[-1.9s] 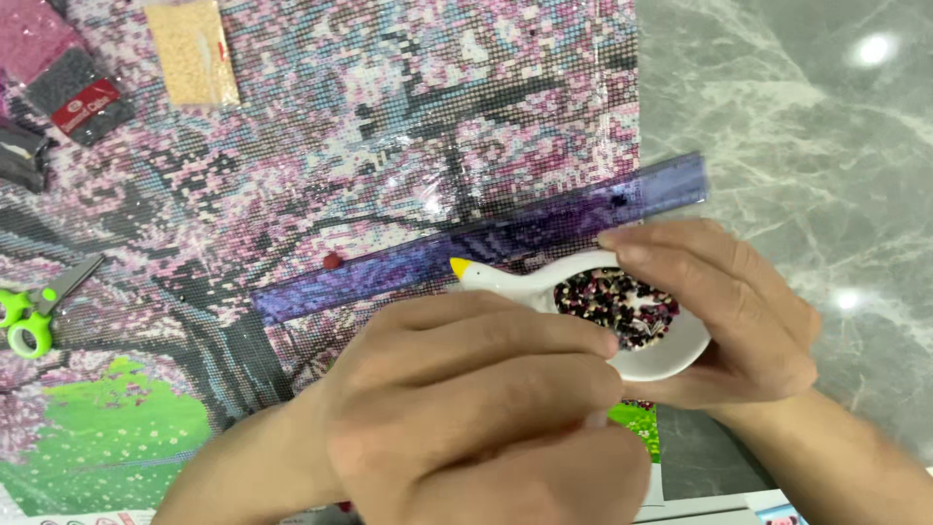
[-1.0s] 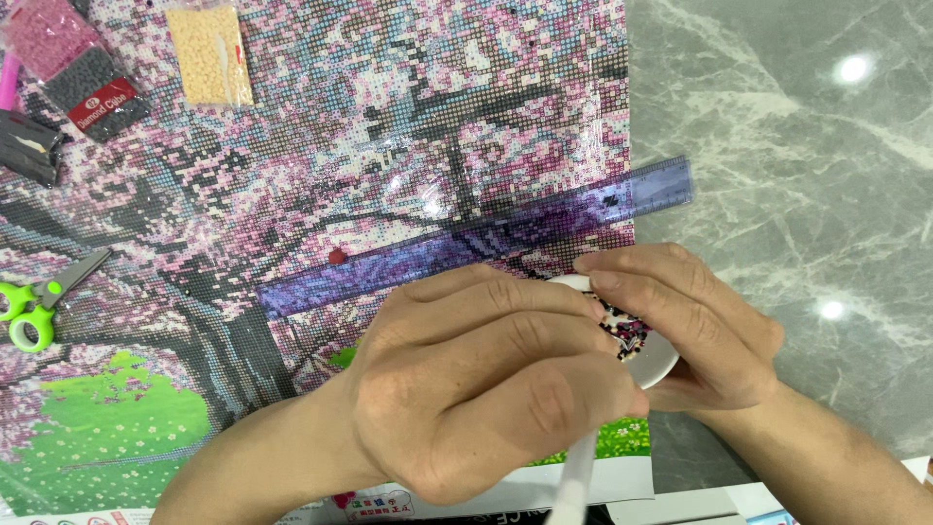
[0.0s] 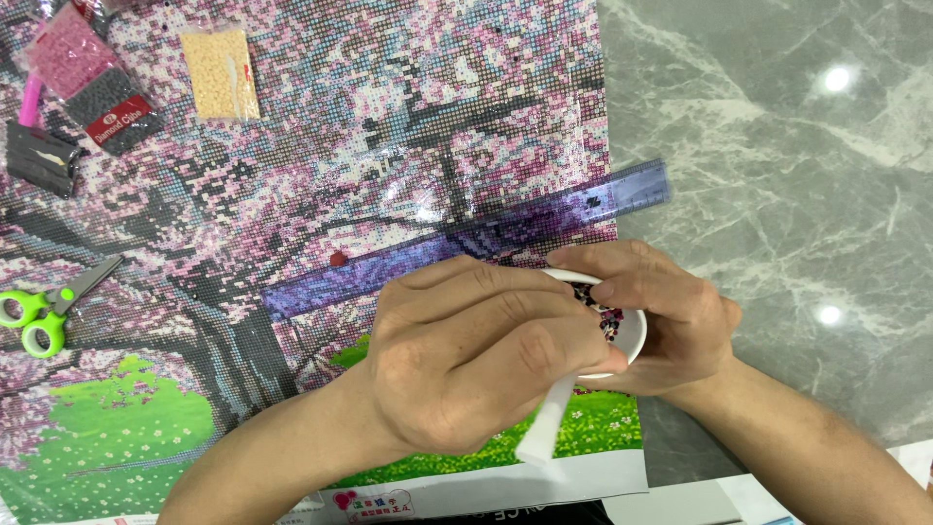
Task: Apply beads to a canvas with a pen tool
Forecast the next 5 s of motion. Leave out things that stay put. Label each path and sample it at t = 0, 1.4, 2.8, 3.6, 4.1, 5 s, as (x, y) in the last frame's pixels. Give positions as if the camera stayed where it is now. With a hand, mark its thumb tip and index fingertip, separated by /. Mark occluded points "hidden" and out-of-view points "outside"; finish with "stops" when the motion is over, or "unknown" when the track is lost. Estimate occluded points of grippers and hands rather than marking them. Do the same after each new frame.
white duck-shaped bead dish: (601, 316) (677, 147) (672, 156) (672, 156) (670, 154) (663, 149)
translucent white applicator pen: (560, 394) (581, 303) (590, 301) (596, 304) (564, 269) (530, 302)
left hand: (596, 348)/(607, 344) (604, 262)/(617, 267) (592, 258)/(613, 269) (598, 262)/(615, 272) (593, 257)/(601, 254) (587, 272)/(593, 270)
right hand: (561, 378)/(609, 292) (582, 175)/(715, 102) (577, 183)/(688, 124) (578, 182)/(698, 112) (582, 180)/(700, 111) (582, 176)/(700, 98)

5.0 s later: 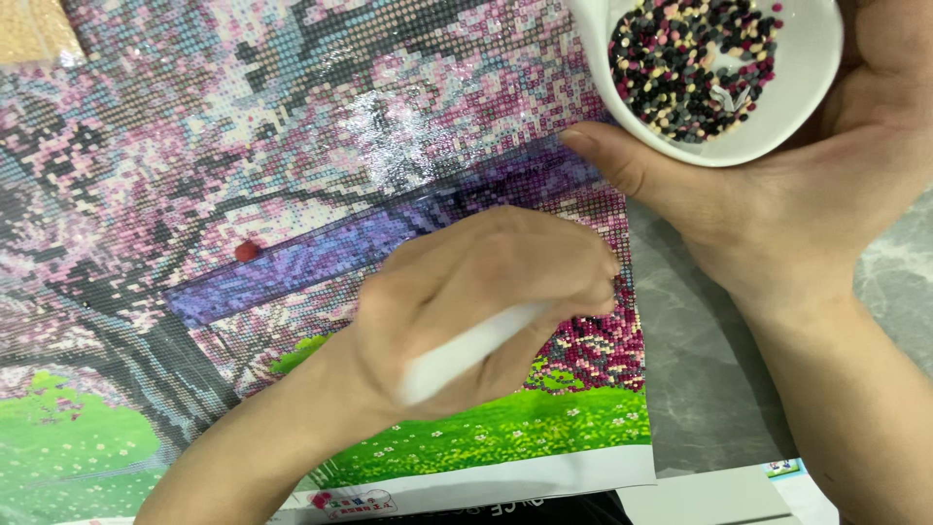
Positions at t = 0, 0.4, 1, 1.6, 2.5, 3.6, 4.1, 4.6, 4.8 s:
white duck-shaped bead dish: (703, 67) (645, 160) (577, 358) (576, 357) (567, 340) (601, 354) (601, 371) (618, 373) (601, 375)
translucent white applicator pen: (496, 332) (518, 458) hidden hidden outside (483, 474) (573, 521) (460, 405) (420, 385)
left hand: (581, 284)/(590, 281) (510, 449)/(538, 445) outside outside (555, 493)/(582, 480) outside/(558, 457) (546, 421)/(545, 472) outside/(530, 475) outside/(535, 427)
right hand: (579, 115)/outside (545, 227)/(685, 65) (579, 358)/(579, 287) (577, 363)/(580, 290) (598, 343)/(580, 279) (553, 418)/(567, 280) (547, 431)/(549, 301) (506, 387)/(576, 298) (535, 384)/(579, 300)

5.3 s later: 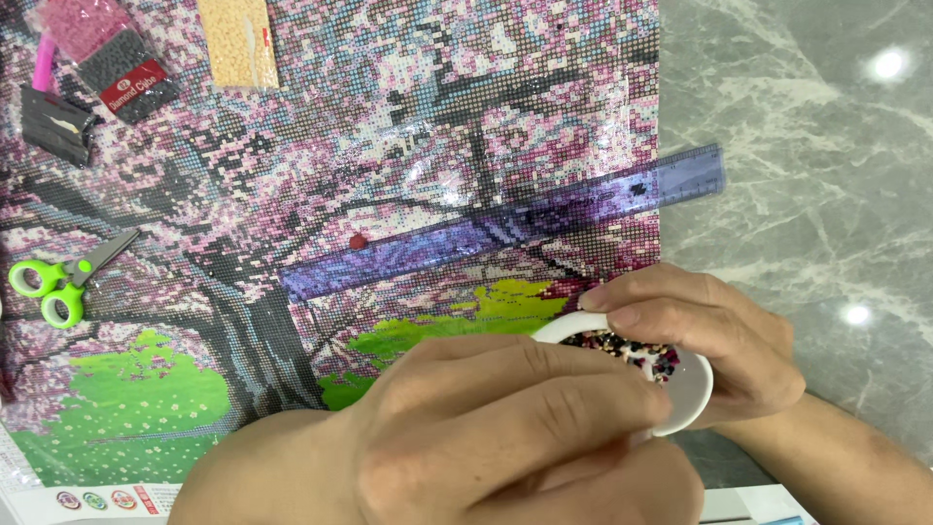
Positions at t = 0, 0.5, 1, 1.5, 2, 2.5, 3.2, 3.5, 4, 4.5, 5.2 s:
white duck-shaped bead dish: (633, 362) (659, 364) (622, 343) (623, 341) (797, 127) (761, 156) (754, 172) (752, 172) (753, 173) (762, 168) (763, 168)
translucent white applicator pen: hidden hidden hidden (574, 490) (579, 311) (594, 314) (604, 317) (605, 315) (605, 305) (575, 279) (630, 284)
left hand: (626, 400)/(634, 448) (617, 412)/(639, 442) (647, 437)/(662, 428) (689, 443)/(670, 436) (672, 329)/(649, 294) (672, 304)/(646, 263) (675, 290)/(646, 265) (676, 290)/(647, 264) (674, 282)/(652, 261) (666, 268)/(650, 261) (677, 274)/(658, 259)
right hand: (624, 380)/(622, 314) (634, 363)/(620, 318) (623, 347)/(608, 312) (625, 376)/(614, 298) (687, 134)/(820, 85) (652, 149)/(767, 112) (638, 155)/(714, 150) (637, 154)/(710, 151) (640, 153)/(709, 155) (653, 154)/(732, 132) (652, 148)/(726, 175)

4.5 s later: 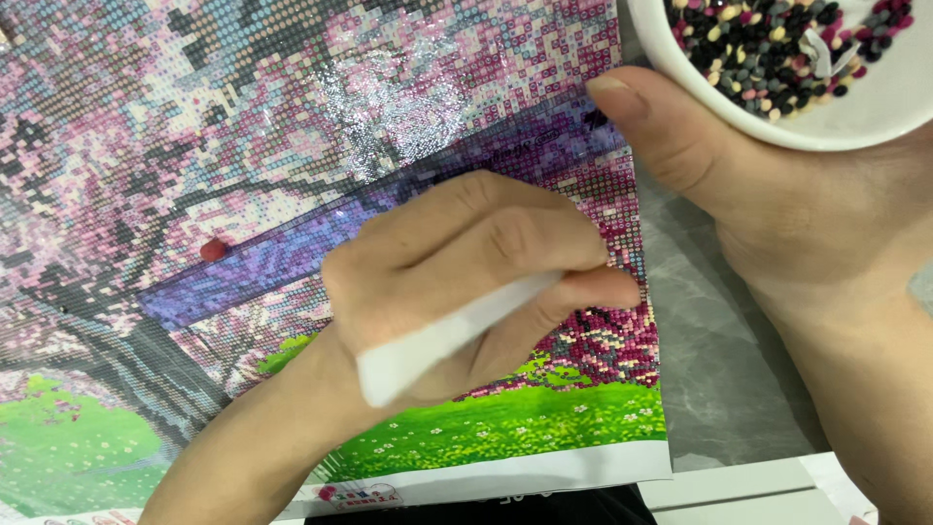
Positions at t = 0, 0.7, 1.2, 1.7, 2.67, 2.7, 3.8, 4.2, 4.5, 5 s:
white duck-shaped bead dish: (793, 58) (794, 55) (803, 48) (802, 47) (791, 49) (791, 49) (793, 10) (709, 219) (617, 293) (641, 300)
translucent white applicator pen: (484, 312) (581, 292) (785, 258) (777, 241) (766, 251) (767, 251) (722, 293) hidden hidden hidden
left hand: (623, 289)/(605, 262) (651, 276)/(623, 247) (703, 261)/(650, 251) (696, 255)/(625, 242) (694, 261)/(614, 252) (696, 261)/(614, 251) (679, 257)/(617, 278) unknown
right hand: (621, 59)/(744, 2) (623, 46)/(736, 75) (627, 34)/(736, 49) (638, 26)/(728, 46) (627, 35)/(698, 38) (628, 35)/(696, 36) (619, 43)/outside (560, 252)/(833, 80) (666, 382)/(664, 230) (686, 353)/(650, 249)

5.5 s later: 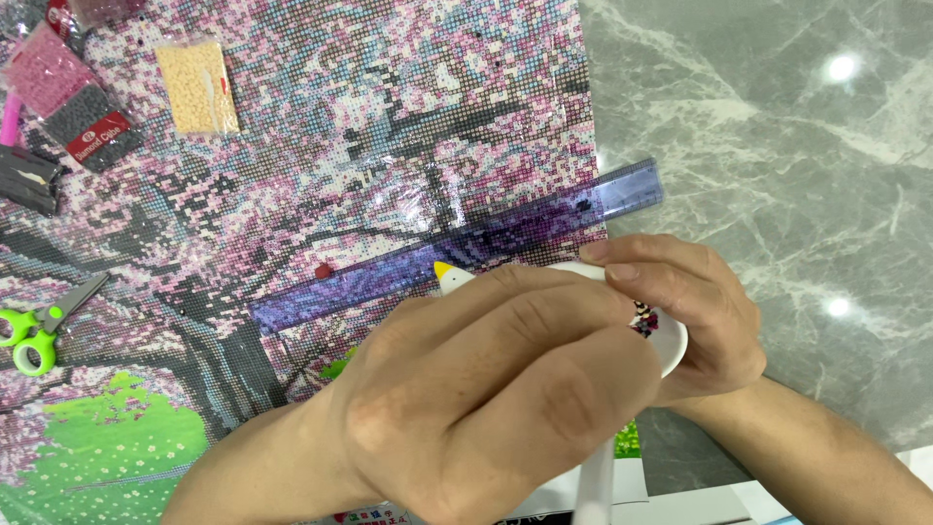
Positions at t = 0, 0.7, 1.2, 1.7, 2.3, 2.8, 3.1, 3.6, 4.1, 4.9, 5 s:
white duck-shaped bead dish: (644, 318) (614, 302) (596, 286) (621, 333) (628, 344) (610, 332) (605, 324) (602, 325) (599, 326) stops
translucent white applicator pen: (596, 475) (627, 487) (604, 447) hidden hidden hidden (638, 503) (632, 492) (628, 496) (665, 475) (676, 440)
left hand: (597, 375)/(628, 352) (606, 381)/(631, 396) (572, 325)/(617, 348) (524, 369)/(562, 391) (601, 406)/(613, 432) (621, 413)/(638, 378) (621, 339)/(596, 348) (609, 399)/(624, 409) (622, 400)/(635, 403) (592, 395)/(602, 426) (596, 380)/(586, 410)
right hand: (608, 335)/(619, 276) (623, 332)/(623, 283) (603, 303)/(611, 273) (625, 351)/(634, 290) (628, 356)/(621, 312) (624, 353)/(611, 305) (623, 341)/(607, 297) (623, 335)/(602, 299) (617, 337)/(599, 300) (605, 354)/(592, 299) (598, 383)/(590, 302)

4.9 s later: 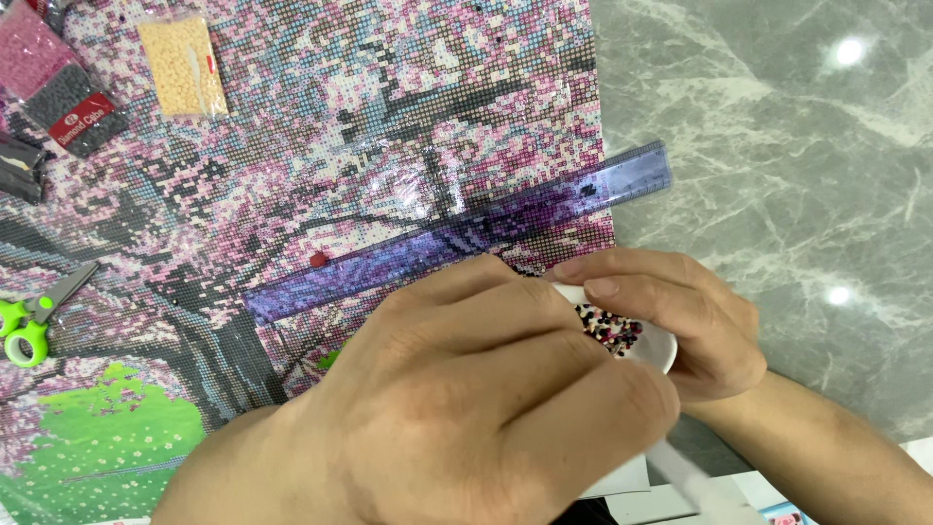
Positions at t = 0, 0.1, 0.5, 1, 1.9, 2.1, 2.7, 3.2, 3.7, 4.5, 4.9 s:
white duck-shaped bead dish: (609, 328) (607, 321) (572, 294) (595, 318) (595, 313) (597, 309) (611, 314) (716, 123) (703, 124) (697, 136) (694, 141)
translucent white applicator pen: (682, 472) (693, 435) (680, 335) (656, 488) (674, 473) (669, 473) (510, 240) (601, 360) (585, 273) (596, 307) (603, 306)
left hand: (604, 388)/(612, 419) (607, 372)/(596, 402) (624, 363)/(658, 322) (654, 384)/(670, 378) (629, 342)/(632, 389) (632, 339)/(628, 386) (635, 355)/(590, 311) (674, 359)/(646, 331) (634, 284)/(618, 261) stops
right hand: (612, 344)/(599, 287) (605, 373)/(597, 289) (576, 393)/(591, 302) (663, 387)/(601, 289) (613, 306)/(588, 280) (607, 310)/(593, 271) (545, 346)/(598, 263) (626, 153)/(762, 61) (604, 143)/(749, 69) (600, 142)/(706, 101) (597, 142)/(697, 105)

